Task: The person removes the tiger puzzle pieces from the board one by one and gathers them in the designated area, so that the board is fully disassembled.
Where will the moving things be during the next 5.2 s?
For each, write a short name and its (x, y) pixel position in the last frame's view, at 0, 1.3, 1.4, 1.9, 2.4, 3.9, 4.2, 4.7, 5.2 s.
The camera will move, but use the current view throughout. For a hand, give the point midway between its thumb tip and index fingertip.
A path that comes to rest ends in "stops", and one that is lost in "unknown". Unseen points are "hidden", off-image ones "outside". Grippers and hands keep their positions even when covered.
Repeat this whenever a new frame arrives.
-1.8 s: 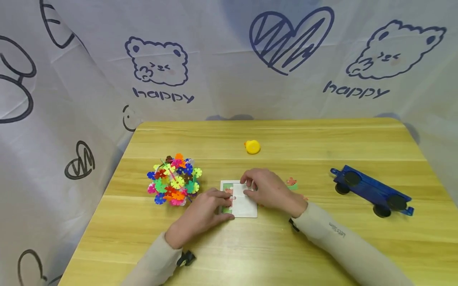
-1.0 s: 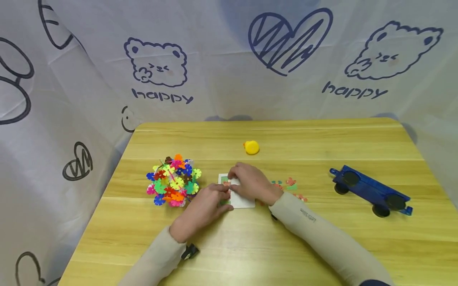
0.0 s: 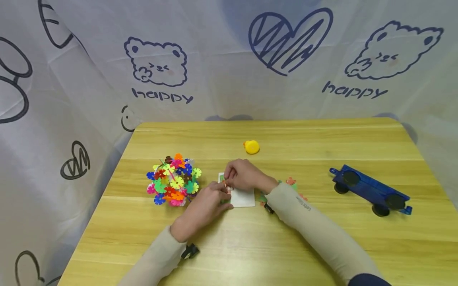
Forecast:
green corner puzzle piece with orange tab: (227, 182) (264, 210) (265, 213) (266, 214) hidden (267, 215) stops
orange tiger puzzle piece: (228, 189) (228, 189) (228, 189) (228, 189) (228, 189) (228, 189) (234, 182) (263, 187) (284, 206)
right hand: (226, 178) (264, 204) (265, 207) (266, 213) (255, 204) (228, 183) (235, 177) (262, 183) (282, 201)

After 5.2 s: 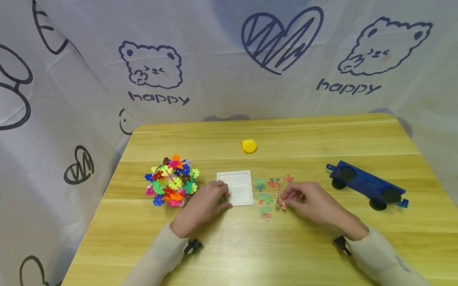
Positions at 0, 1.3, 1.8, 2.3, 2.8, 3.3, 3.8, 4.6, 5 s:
orange tiger puzzle piece: (281, 203) (279, 212) hidden hidden hidden hidden (283, 213) stops
green corner puzzle piece: (223, 199) (223, 199) (223, 199) (223, 199) (223, 199) (226, 195) (238, 189) (282, 195) (295, 204)
right hand: (279, 199) (275, 210) (246, 208) (231, 192) (226, 191) (228, 190) (237, 184) (279, 189) (290, 196)

